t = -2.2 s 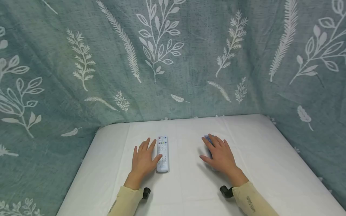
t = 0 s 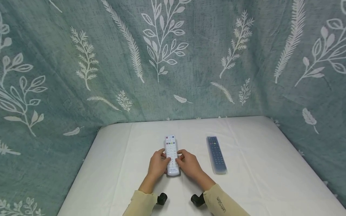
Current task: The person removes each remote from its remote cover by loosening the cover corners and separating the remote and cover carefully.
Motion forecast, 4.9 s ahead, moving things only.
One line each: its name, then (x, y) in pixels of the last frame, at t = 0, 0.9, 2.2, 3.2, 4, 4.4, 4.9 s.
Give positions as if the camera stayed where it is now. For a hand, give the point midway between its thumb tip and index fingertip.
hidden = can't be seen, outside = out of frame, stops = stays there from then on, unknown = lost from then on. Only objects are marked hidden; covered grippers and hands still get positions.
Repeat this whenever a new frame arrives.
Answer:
white remote control: (172, 155) (186, 154) (187, 154) (184, 157) (187, 158) stops
translucent silicone remote cover: (172, 156) (186, 155) (187, 154) (184, 157) (187, 159) stops
left hand: (171, 152) (186, 150) (185, 151) (186, 150) (185, 150) (187, 153) (188, 155)
right hand: (181, 154) (194, 149) (195, 150) (194, 155) (195, 151) (196, 144) (197, 141)

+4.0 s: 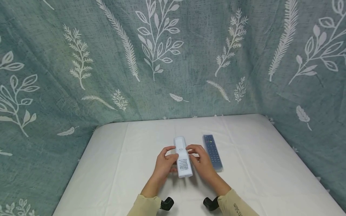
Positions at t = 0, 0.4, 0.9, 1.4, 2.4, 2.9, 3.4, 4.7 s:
left hand: (181, 149) (183, 151) (184, 154) (184, 155) (185, 141) (186, 143) (185, 145) (183, 143)
right hand: (191, 150) (192, 143) (193, 139) (189, 139) (190, 142) (190, 143) (190, 144) (191, 146)

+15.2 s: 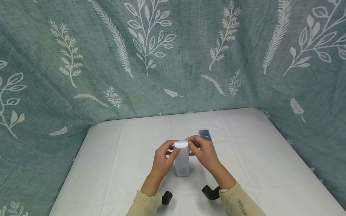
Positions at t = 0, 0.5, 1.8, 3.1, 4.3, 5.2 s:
left hand: (184, 144) (183, 145) (179, 150) (176, 148) (176, 151) (176, 157)
right hand: (190, 141) (189, 141) (191, 150) (189, 147) (191, 151) (191, 155)

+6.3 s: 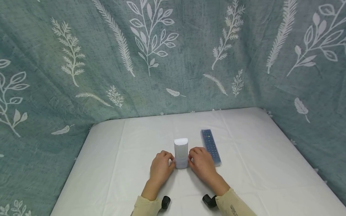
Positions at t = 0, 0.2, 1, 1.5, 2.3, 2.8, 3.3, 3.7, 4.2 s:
translucent silicone remote cover: (182, 163) (181, 163) (181, 164) (181, 165) (181, 164) (168, 157) (167, 152) (166, 152) (162, 149)
left hand: (177, 160) (177, 160) (177, 161) (180, 159) (186, 159) (175, 154) (171, 152) (174, 153) (167, 143)
right hand: (193, 157) (194, 158) (194, 159) (194, 159) (193, 158) (187, 148) (194, 143) (194, 147) (197, 147)

